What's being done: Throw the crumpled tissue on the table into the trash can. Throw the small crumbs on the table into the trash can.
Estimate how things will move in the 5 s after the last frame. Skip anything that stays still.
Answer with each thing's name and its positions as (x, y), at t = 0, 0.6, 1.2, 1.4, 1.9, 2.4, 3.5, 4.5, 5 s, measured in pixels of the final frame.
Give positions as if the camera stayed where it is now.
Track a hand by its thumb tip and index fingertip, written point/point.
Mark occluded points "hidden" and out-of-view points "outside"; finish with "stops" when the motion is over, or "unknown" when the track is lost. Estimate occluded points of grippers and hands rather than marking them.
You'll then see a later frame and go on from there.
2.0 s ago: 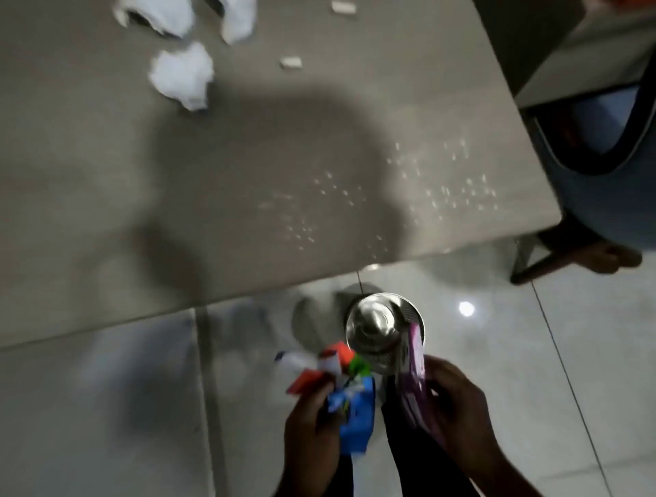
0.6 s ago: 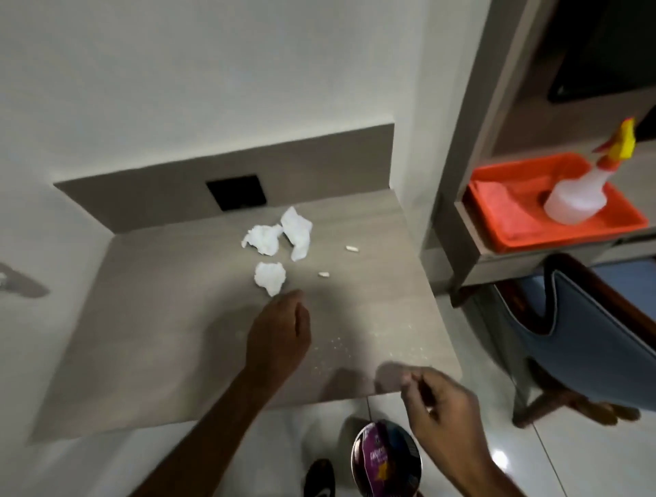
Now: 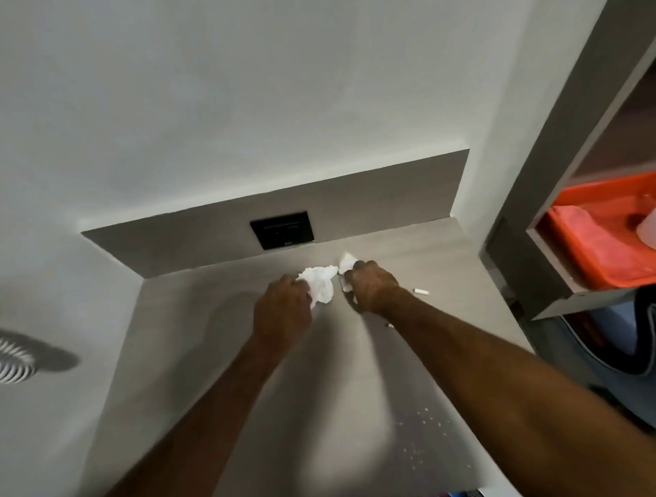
crumpled white tissue: (354, 347) (389, 381) outside outside hidden hidden hidden hidden hidden
crumpled white tissue: (319, 283) (372, 352) outside outside hidden hidden hidden hidden hidden
long crumpled white tissue: (347, 268) (488, 459) outside outside hidden hidden hidden hidden hidden
left hand: (299, 296)/(299, 300) (374, 378)/(379, 376) outside outside outside (430, 392)/(429, 376) outside outside (646, 373)/(615, 338)
right hand: (354, 292)/(350, 274) (492, 466)/(511, 460) outside outside outside (552, 447)/(554, 422) (532, 479)/(530, 464) outside outside/(655, 411)

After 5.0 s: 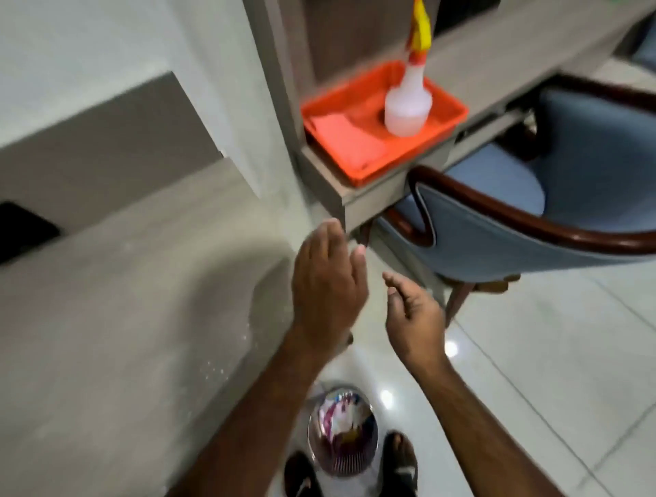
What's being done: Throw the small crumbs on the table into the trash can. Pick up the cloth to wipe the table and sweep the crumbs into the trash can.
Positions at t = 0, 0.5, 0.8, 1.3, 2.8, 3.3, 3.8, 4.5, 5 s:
coral cleaning cloth: (346, 139) (334, 128) (335, 132) (359, 154) (382, 465) (389, 437) (286, 269) (181, 383) outside
metal mesh trash can: (342, 430) (342, 430) (342, 430) (342, 430) (332, 467) outside (291, 486) outside outside
left hand: (352, 247)/(331, 226) (289, 237)/(255, 209) (289, 235)/(255, 207) (287, 233)/(256, 211) outside outside outside outside outside
right hand: (392, 293)/(384, 275) (344, 127)/(352, 126) (338, 149)/(344, 146) (383, 151)/(377, 144) (383, 442)/(385, 450) (412, 458)/(395, 411) (273, 297)/(259, 268) (209, 391)/(175, 366) outside

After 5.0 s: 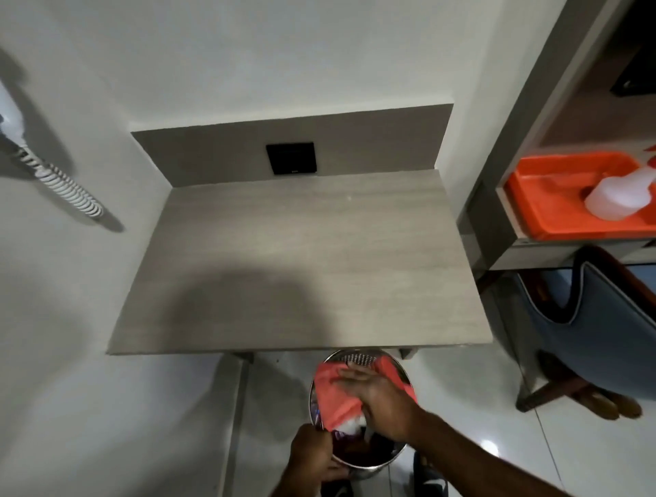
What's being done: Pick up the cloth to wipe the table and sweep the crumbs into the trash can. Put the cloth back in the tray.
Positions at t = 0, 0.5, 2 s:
coral cleaning cloth: (348, 391) (375, 379) (527, 396)
metal mesh trash can: (360, 412) (366, 407) (452, 446)
left hand: (334, 426)/(336, 444) (341, 431)/(347, 435) (541, 411)/(528, 385)
right hand: (370, 404)/(332, 382) (402, 390)/(375, 366) (457, 442)/(548, 401)

